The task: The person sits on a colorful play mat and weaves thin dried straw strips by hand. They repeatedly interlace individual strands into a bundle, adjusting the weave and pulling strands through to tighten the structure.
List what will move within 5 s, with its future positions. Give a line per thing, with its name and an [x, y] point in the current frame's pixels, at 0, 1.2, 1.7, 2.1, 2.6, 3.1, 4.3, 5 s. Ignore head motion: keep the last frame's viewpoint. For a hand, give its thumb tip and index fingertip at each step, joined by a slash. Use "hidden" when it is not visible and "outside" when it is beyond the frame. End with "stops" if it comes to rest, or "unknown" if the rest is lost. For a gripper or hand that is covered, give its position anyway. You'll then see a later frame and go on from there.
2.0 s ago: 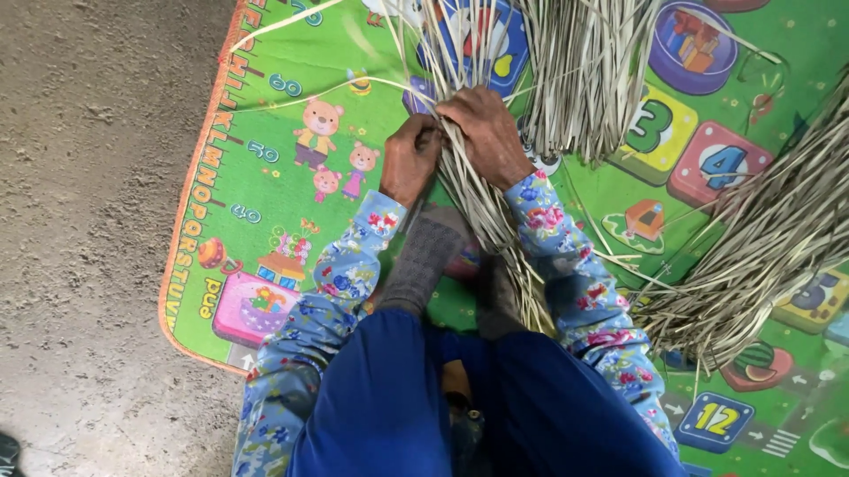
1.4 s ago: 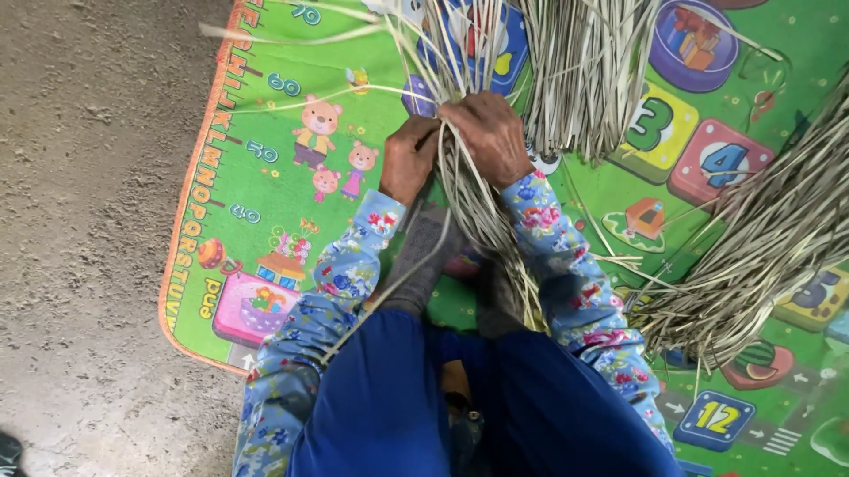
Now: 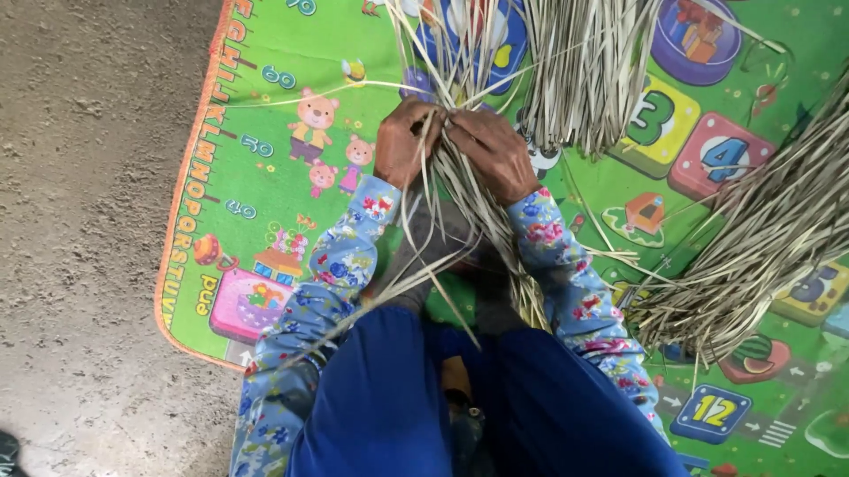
woven straw bundle: [451, 130] [459, 133] [463, 129] [458, 132] [480, 115] [507, 130] [506, 118] [468, 138]
left hand: [444, 114]/[445, 111] [455, 109]/[443, 114] [463, 100]/[454, 106] outside/[418, 23] [477, 87]/[461, 87] [504, 105]/[478, 106] [485, 115]/[467, 115] [576, 126]/[602, 98]
right hand: [456, 140]/[444, 130] [465, 152]/[474, 150] [456, 163]/[485, 126] [463, 160]/[489, 122] [458, 145]/[512, 93] [549, 97]/[560, 100] [551, 118]/[546, 109] [595, 125]/[591, 125]

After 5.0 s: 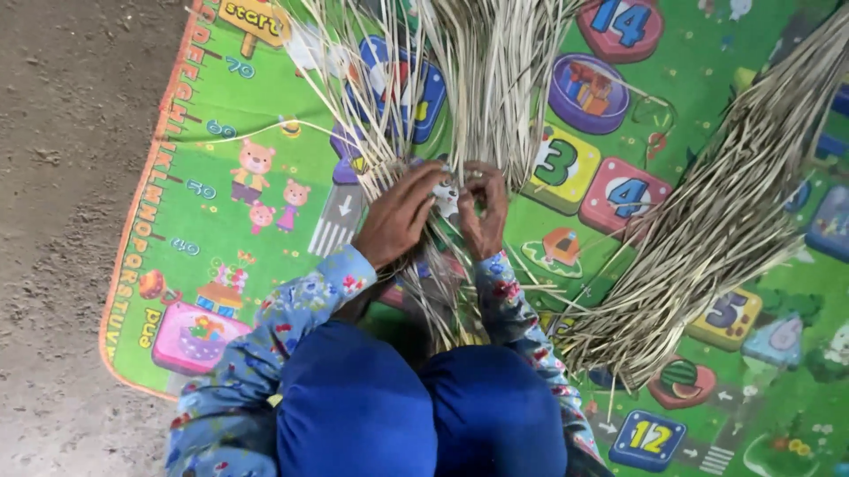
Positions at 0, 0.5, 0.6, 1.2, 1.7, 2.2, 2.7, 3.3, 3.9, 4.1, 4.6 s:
woven straw bundle: [389, 183] [389, 183] [389, 183] [389, 183] [389, 183] [389, 183] [354, 183] [350, 186] [360, 182] [362, 188] [362, 189]
single straw strip: hidden hidden hidden [357, 228] [271, 174] [263, 195] [235, 160] [228, 167] [232, 138] stops
left hand: [430, 197]/[446, 174] [381, 249]/[389, 219] [383, 246]/[391, 217] [325, 240]/[326, 240] [192, 196]/[193, 196] [213, 167]/[204, 150] [342, 178]/[337, 172] [329, 178]/[328, 170] [351, 176]/[351, 173] stops
right hand: [463, 191]/[463, 189] [399, 232]/[401, 225] [391, 241]/[391, 234] [420, 227]/[417, 225] [429, 168]/[425, 169] [366, 203]/[360, 197] [351, 171]/[352, 173] [350, 174]/[353, 176] [358, 178]/[342, 154] [358, 184]/[332, 167] [344, 172]/[347, 170]

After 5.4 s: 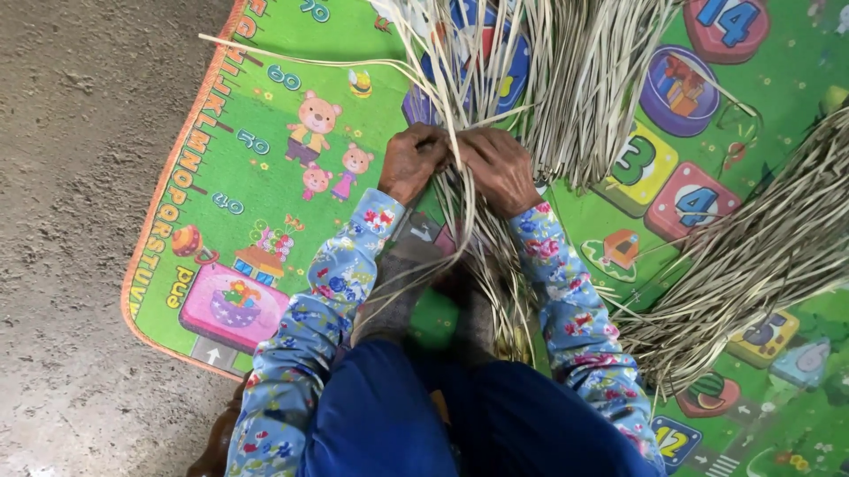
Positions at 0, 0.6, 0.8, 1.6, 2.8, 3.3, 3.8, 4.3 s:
left hand: [443, 143]/[445, 137] [452, 144]/[453, 136] [453, 137]/[452, 136] [451, 141]/[449, 141] [449, 128]/[440, 143] [451, 144]/[439, 147] [446, 137]/[430, 140] [462, 151]/[446, 144]
right hand: [464, 149]/[449, 142] [460, 139]/[459, 129] [464, 159]/[458, 149] [468, 135]/[459, 114] [449, 210]/[452, 205] [431, 197]/[483, 173] [455, 197]/[486, 153] [440, 210]/[481, 159]

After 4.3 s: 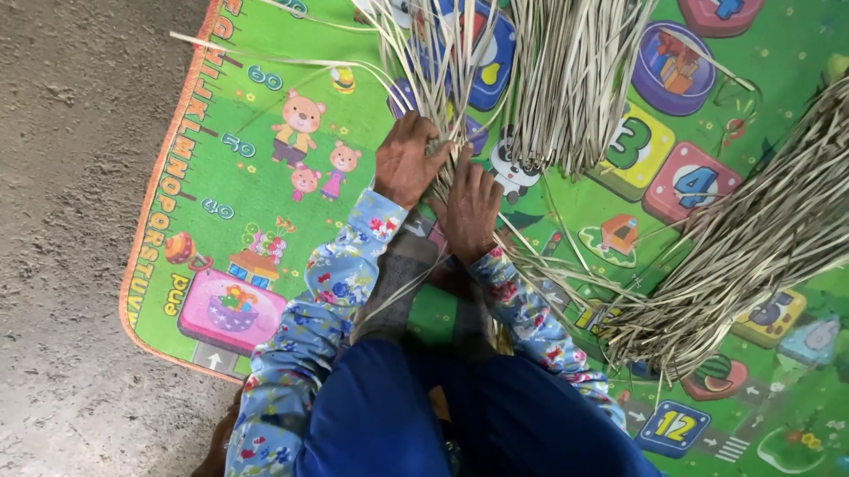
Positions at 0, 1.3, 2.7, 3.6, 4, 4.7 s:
woven straw bundle: [450, 148] [436, 140] [453, 142] [456, 132] [456, 132] [451, 143]
single straw strip: hidden hidden hidden hidden [395, 128] [336, 82]
left hand: [449, 142]/[432, 137] [431, 112]/[418, 103] [441, 123]/[423, 124] [478, 148]/[494, 130] [368, 126]/[362, 127] [433, 138]/[428, 130]
right hand: [431, 204]/[469, 150] [515, 213]/[520, 173] [501, 152]/[505, 142] [486, 153]/[482, 148] [499, 131]/[496, 129] [472, 127]/[471, 127]

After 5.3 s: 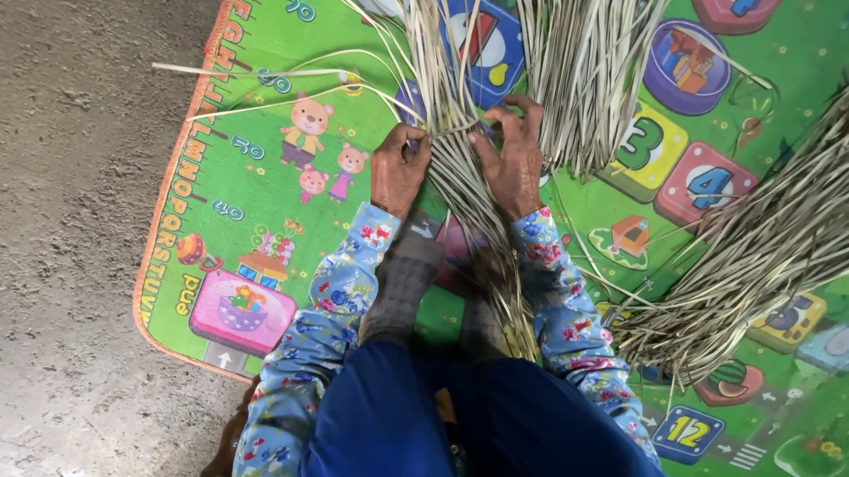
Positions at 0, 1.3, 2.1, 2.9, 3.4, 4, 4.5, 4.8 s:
single straw strip: [338, 89] [338, 60] hidden hidden hidden hidden hidden hidden
left hand: [425, 141]/[422, 138] [429, 144]/[435, 137] [432, 147]/[438, 139] [433, 153]/[438, 148] [435, 149]/[444, 140] [434, 155]/[440, 145] [439, 153]/[439, 151] [436, 159]/[444, 154]
right hand: [472, 133]/[487, 117] [443, 132]/[440, 121] [441, 151]/[441, 126] [445, 143]/[443, 131] [449, 179]/[443, 158] [444, 179]/[437, 163] [442, 157]/[434, 137] [454, 137]/[443, 128]

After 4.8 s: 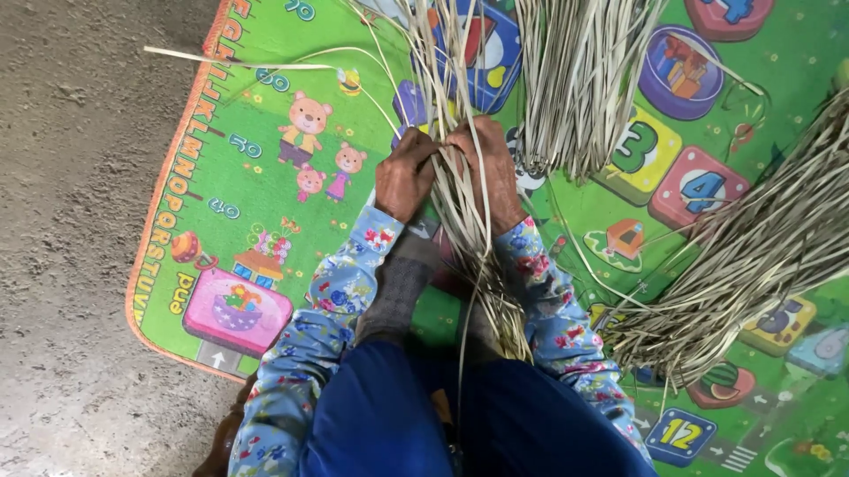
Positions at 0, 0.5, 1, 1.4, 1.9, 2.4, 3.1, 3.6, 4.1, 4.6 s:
left hand: [435, 158]/[444, 154] [427, 153]/[439, 149] [448, 159]/[448, 151] [439, 167]/[445, 158] [435, 157]/[439, 149] [439, 161]/[440, 148] [444, 153]/[445, 148] [452, 155]/[446, 151] [442, 158]/[441, 157] [439, 158]/[446, 151]
right hand: [454, 136]/[443, 127] [441, 182]/[439, 159] [457, 151]/[449, 145] [454, 149]/[454, 141] [452, 150]/[447, 129] [449, 159]/[452, 145] [459, 177]/[449, 165] [463, 148]/[448, 141] [464, 144]/[457, 132] [461, 149]/[456, 144]

